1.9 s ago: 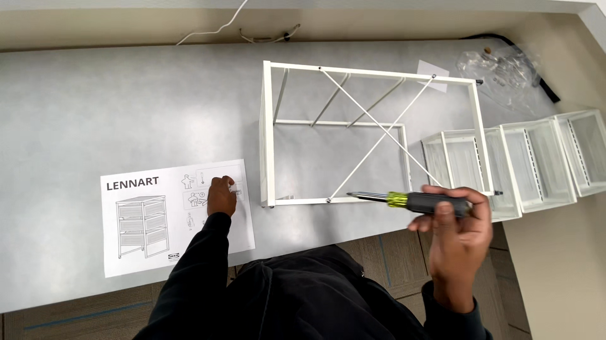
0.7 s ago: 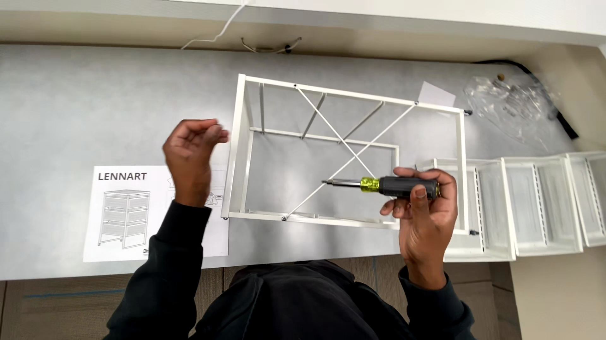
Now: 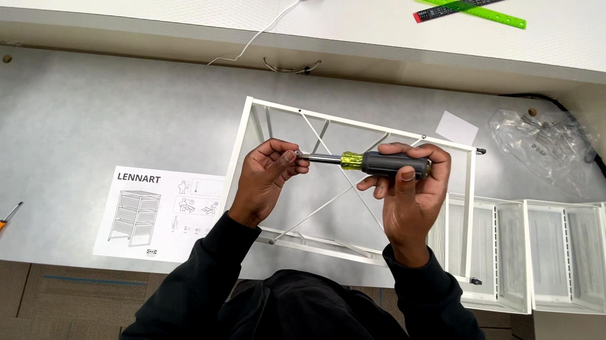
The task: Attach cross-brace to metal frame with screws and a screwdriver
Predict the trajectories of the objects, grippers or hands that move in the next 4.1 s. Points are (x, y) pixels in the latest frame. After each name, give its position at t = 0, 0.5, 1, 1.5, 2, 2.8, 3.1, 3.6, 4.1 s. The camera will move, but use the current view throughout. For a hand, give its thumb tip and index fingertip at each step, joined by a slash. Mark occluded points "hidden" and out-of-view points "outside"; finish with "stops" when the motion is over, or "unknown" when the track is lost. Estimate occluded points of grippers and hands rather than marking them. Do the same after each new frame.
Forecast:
black and yellow-green screwdriver: (364, 162) (367, 157) (345, 104) (325, 91) (300, 84) (305, 70) stops
small metal screw: (297, 155) (302, 153) (305, 111) (303, 111) stops
left hand: (292, 153)/(296, 148) (300, 152)/(303, 149) (303, 114)/(309, 104) (300, 113)/(304, 111) (297, 109)/(296, 110) (301, 68)/(303, 55) (293, 70)/(294, 58) (300, 69)/(299, 55) (302, 70)/(298, 48)
right hand: (412, 166)/(418, 154) (409, 163)/(413, 152) (363, 102)/(366, 90) (321, 83)/(319, 73) (289, 80)/(286, 68) (293, 55)/(306, 41) (288, 56)/(293, 46) (291, 56)/(302, 50) (290, 56)/(300, 56)

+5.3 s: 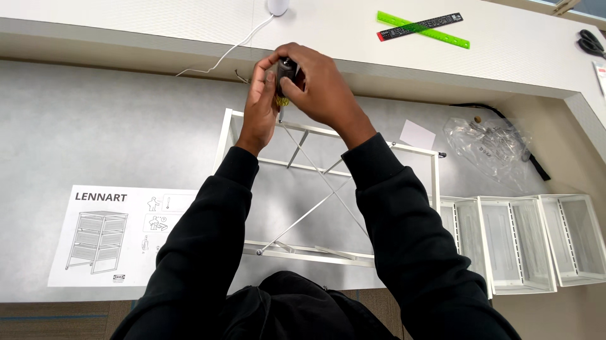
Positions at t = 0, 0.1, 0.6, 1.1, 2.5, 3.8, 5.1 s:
black and yellow-green screwdriver: (285, 87) (290, 83) (289, 89) (288, 90) (271, 228) (279, 254) (277, 243)
left hand: (271, 72)/(280, 55) (292, 87)/(277, 60) (279, 79)/(279, 69) (292, 95)/(288, 94) (262, 237)/(267, 216) (273, 251)/(278, 220) (274, 247)/(288, 213)
right hand: (285, 79)/(271, 65) (278, 71)/(293, 62) (292, 75)/(279, 61) (275, 80)/(282, 67) (260, 230)/(266, 203) (257, 255)/(262, 230) (260, 248)/(271, 219)

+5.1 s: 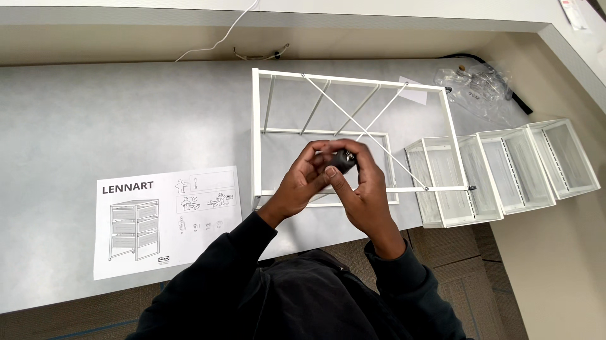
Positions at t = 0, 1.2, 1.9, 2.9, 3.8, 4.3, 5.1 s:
black and yellow-green screwdriver: (337, 167) (334, 175) (341, 183) (491, 171) (476, 175) (480, 168) (479, 170)
left hand: (333, 174)/(336, 146) (334, 182)/(334, 162) (332, 179)/(345, 174) (417, 185)/(416, 182) (473, 190)/(466, 166) (472, 177)/(472, 157) (471, 179)/(468, 153)
right hand: (330, 167)/(332, 143) (320, 179)/(339, 154) (345, 191)/(339, 161) (507, 173)/(507, 157) (475, 177)/(482, 159) (483, 170)/(482, 144) (474, 172)/(478, 149)

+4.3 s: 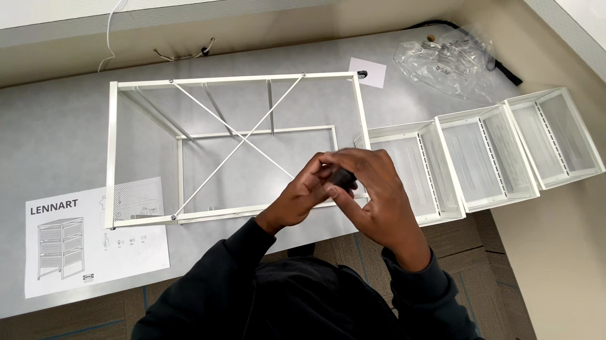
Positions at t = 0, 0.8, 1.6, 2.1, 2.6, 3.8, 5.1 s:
black and yellow-green screwdriver: (339, 181) (341, 183) (337, 184) (341, 177) (344, 182) (320, 37) (302, 40)
left hand: (340, 190)/(347, 165) (336, 194)/(341, 160) (335, 192)/(340, 157) (338, 187)/(349, 160) (338, 190)/(347, 169) (289, 136)/(283, 106) (288, 137)/(283, 109)
right hand: (325, 188)/(323, 154) (326, 189)/(324, 160) (333, 193)/(334, 165) (333, 182)/(333, 156) (335, 189)/(335, 164) (325, 15)/(331, 0) (304, 41)/(294, 20)

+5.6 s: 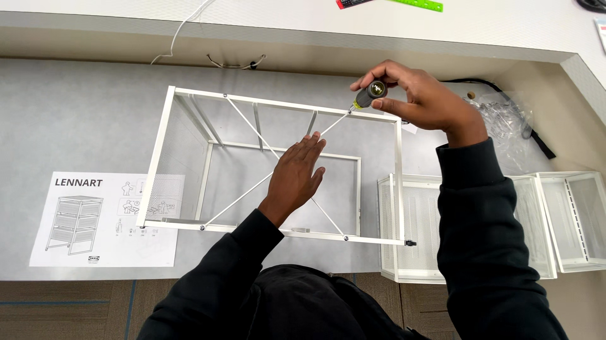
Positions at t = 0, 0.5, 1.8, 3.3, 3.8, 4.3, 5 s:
black and yellow-green screwdriver: (365, 97) (365, 99) (371, 76) (372, 76) (373, 76) (374, 79) (375, 82)
left hand: (321, 168)/(323, 143) (320, 166)/(324, 144) (318, 164)/(323, 149) (320, 164)/(323, 153) stops
right hand: (373, 103)/(365, 87) (377, 102)/(362, 88) (381, 80)/(371, 62) (382, 77)/(373, 57) (377, 75)/(374, 50) (369, 73)/(381, 53) (372, 67)/(387, 58)

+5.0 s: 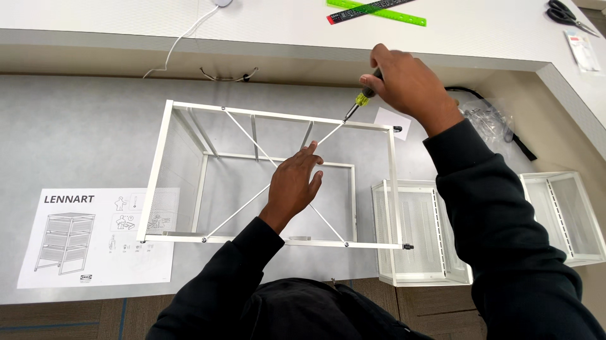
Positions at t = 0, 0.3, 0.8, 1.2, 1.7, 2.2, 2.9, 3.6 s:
black and yellow-green screwdriver: (367, 92) (368, 95) (365, 92) (362, 88) (361, 92) (360, 92) (366, 98) (246, 214)
left hand: (318, 173)/(320, 165) (318, 173)/(320, 165) (319, 172)/(321, 165) (320, 172)/(321, 164) (319, 172)/(320, 165) (322, 173)/(322, 165) (325, 179)/(325, 166) (242, 212)/(254, 200)
right hand: (364, 78)/(378, 69) (351, 96)/(366, 78) (365, 95)/(366, 72) (362, 85)/(371, 71) (356, 87)/(379, 73) (355, 89)/(375, 79) (366, 90)/(387, 85) (251, 243)/(268, 227)

